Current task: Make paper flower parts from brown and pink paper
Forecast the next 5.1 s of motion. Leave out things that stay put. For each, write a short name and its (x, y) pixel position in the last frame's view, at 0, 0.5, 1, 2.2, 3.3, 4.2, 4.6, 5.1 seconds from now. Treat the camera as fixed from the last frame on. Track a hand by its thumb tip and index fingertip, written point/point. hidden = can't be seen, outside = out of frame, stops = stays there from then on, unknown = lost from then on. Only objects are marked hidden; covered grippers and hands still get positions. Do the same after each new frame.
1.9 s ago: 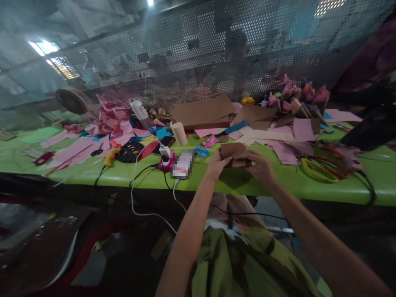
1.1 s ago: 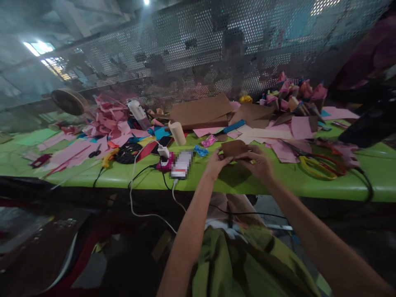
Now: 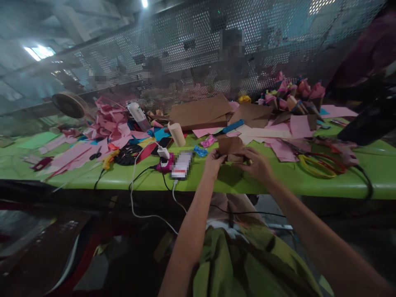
folded brown paper piece: (231, 148) (234, 150) (238, 148) (243, 147) stops
left hand: (230, 156)/(224, 150) (234, 158)/(228, 151) (236, 157)/(230, 150) (236, 158)/(235, 152) (234, 159)/(236, 157) (234, 157)/(238, 148) stops
right hand: (234, 162)/(232, 155) (236, 159)/(234, 159) (238, 156)/(238, 158) (246, 151)/(249, 157) (247, 151)/(249, 156) (246, 149)/(252, 157) (245, 150)/(249, 157) (243, 151)/(245, 157)

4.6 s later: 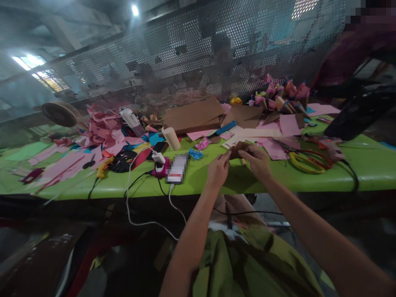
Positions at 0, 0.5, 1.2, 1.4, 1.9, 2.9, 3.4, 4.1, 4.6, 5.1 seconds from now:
right hand: (238, 151)/(242, 158) (237, 152)/(238, 157) (237, 152)/(235, 152) (238, 150)/(235, 153) (239, 149)/(239, 155) (234, 153)/(240, 159) (235, 153)/(238, 154) (236, 152)/(235, 150) (237, 151)/(236, 152) (236, 151)/(237, 155)

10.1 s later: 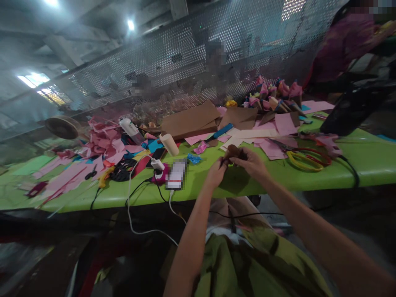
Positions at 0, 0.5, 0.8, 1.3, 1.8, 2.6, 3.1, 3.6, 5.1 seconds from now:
left hand: (227, 161)/(228, 163) (227, 162)/(229, 163) (227, 162)/(229, 164) (224, 157)/(229, 168) (226, 158)/(230, 165) (227, 158)/(230, 162) (228, 159)/(229, 163) (224, 156)/(224, 155) (229, 160)/(227, 166)

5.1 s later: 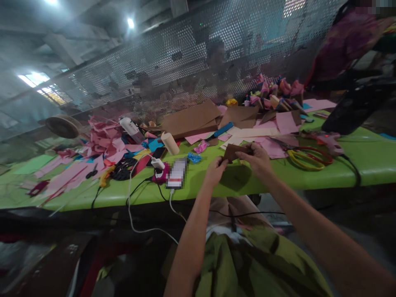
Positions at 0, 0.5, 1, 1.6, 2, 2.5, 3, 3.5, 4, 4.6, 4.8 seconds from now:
folded brown paper piece: (234, 153) (236, 150) (237, 149) (235, 152) (234, 152) (234, 153) (234, 152) (234, 156) (232, 155) (220, 149) (230, 152)
left hand: (230, 159)/(228, 165) (230, 158)/(227, 162) (228, 158)/(227, 159) (225, 158)/(225, 162) (228, 158)/(226, 156) (227, 157)/(225, 157) (226, 157)/(225, 160) (228, 158)/(228, 164) (227, 157)/(224, 167) (215, 151)/(215, 162) (222, 153)/(221, 162)
right hand: (234, 153)/(240, 151) (233, 153)/(238, 151) (235, 153)/(239, 150) (234, 153)/(240, 155) (234, 154)/(236, 154) (233, 154)/(236, 155) (234, 153)/(238, 155) (229, 158)/(234, 158) (228, 157)/(235, 159) (236, 149)/(238, 155) (226, 159)/(227, 156)

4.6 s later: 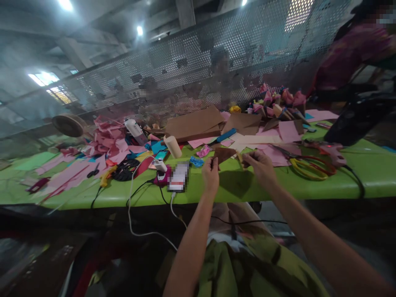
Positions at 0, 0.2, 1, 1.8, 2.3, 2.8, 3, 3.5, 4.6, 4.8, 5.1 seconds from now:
folded brown paper piece: (223, 154) (233, 158) (233, 160) (231, 159) (232, 159) (233, 159) stops
yellow-handled scissors: (303, 165) (303, 165) (303, 165) (303, 162) (291, 164) (273, 180) (268, 180) (266, 181) (270, 181) stops
left hand: (219, 156)/(218, 167) (225, 158)/(224, 167) (228, 160)/(225, 168) (226, 159)/(223, 169) (226, 160)/(224, 169) (226, 161)/(225, 169) stops
right hand: (239, 155)/(241, 161) (230, 164)/(230, 162) (236, 159)/(240, 162) (305, 165)/(303, 156) (288, 169)/(287, 159) (266, 184)/(262, 180) (263, 184)/(261, 181) (261, 184)/(260, 182) (266, 184)/(263, 181) stops

